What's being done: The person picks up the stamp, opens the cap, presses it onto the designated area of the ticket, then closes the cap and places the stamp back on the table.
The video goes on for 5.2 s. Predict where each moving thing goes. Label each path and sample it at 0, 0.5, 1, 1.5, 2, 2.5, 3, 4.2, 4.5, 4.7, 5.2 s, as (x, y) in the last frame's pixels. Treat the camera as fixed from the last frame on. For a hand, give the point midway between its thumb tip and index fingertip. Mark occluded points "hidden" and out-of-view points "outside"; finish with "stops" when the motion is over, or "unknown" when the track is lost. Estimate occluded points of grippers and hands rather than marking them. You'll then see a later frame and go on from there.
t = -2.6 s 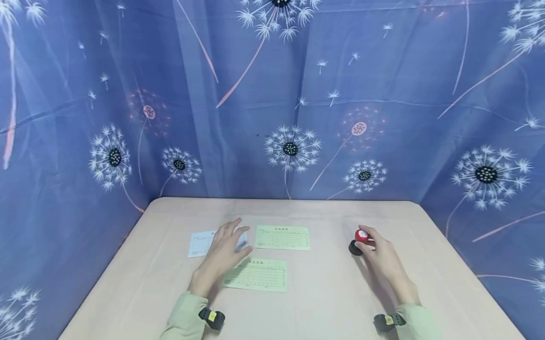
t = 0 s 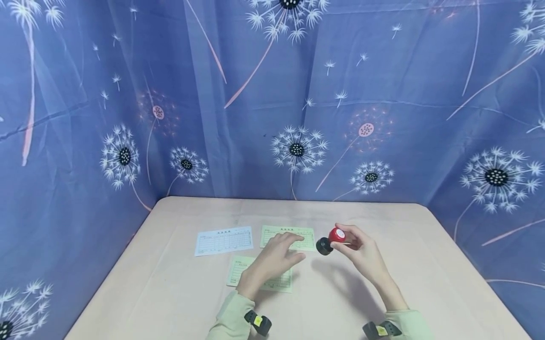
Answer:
red-handled stamp with black base: (332, 239) (329, 240) (325, 240) stops
left hand: (307, 245) (310, 245) (313, 247) (317, 248) stops
right hand: (336, 235) (333, 236) (330, 237) stops

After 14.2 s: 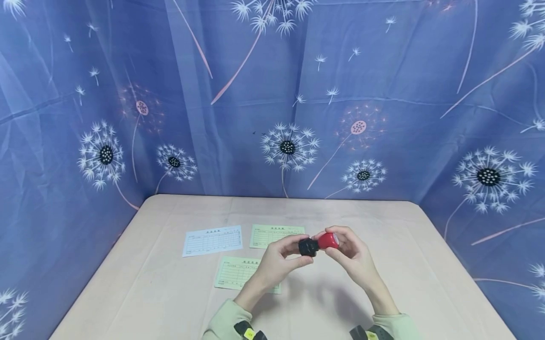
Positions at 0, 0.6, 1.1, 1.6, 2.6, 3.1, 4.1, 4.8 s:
red-handled stamp with black base: (322, 243) (343, 236) (338, 238) (338, 238) (334, 239) (334, 239) (337, 237) (343, 235)
round black stamp cap: (301, 248) (288, 273) (288, 273) (288, 273) (285, 270) (286, 266) (304, 259) (322, 262)
left hand: (314, 248) (314, 253) (304, 253) (298, 254) (291, 269) (295, 269) (310, 260) (328, 262)
right hand: (329, 241) (351, 231) (345, 233) (344, 234) (341, 234) (341, 234) (344, 234) (350, 231)

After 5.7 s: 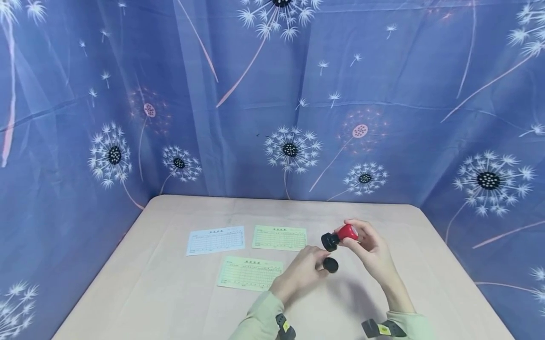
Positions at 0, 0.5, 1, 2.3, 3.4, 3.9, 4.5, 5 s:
red-handled stamp with black base: (341, 236) (340, 236) (336, 238) (327, 242) (308, 245) (293, 253) (281, 256) (273, 262)
left hand: (333, 264) (323, 264) (307, 261) (244, 268) (241, 274) stops
right hand: (348, 233) (347, 233) (342, 235) (332, 238) (311, 241) (295, 248) (281, 252) (271, 258)

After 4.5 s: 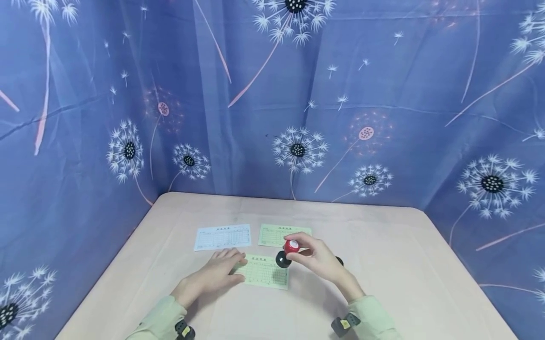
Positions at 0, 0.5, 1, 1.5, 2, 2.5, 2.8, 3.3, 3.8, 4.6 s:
red-handled stamp with black base: (289, 251) (281, 257) (278, 264) stops
right hand: (289, 248) (279, 254) (275, 263) stops

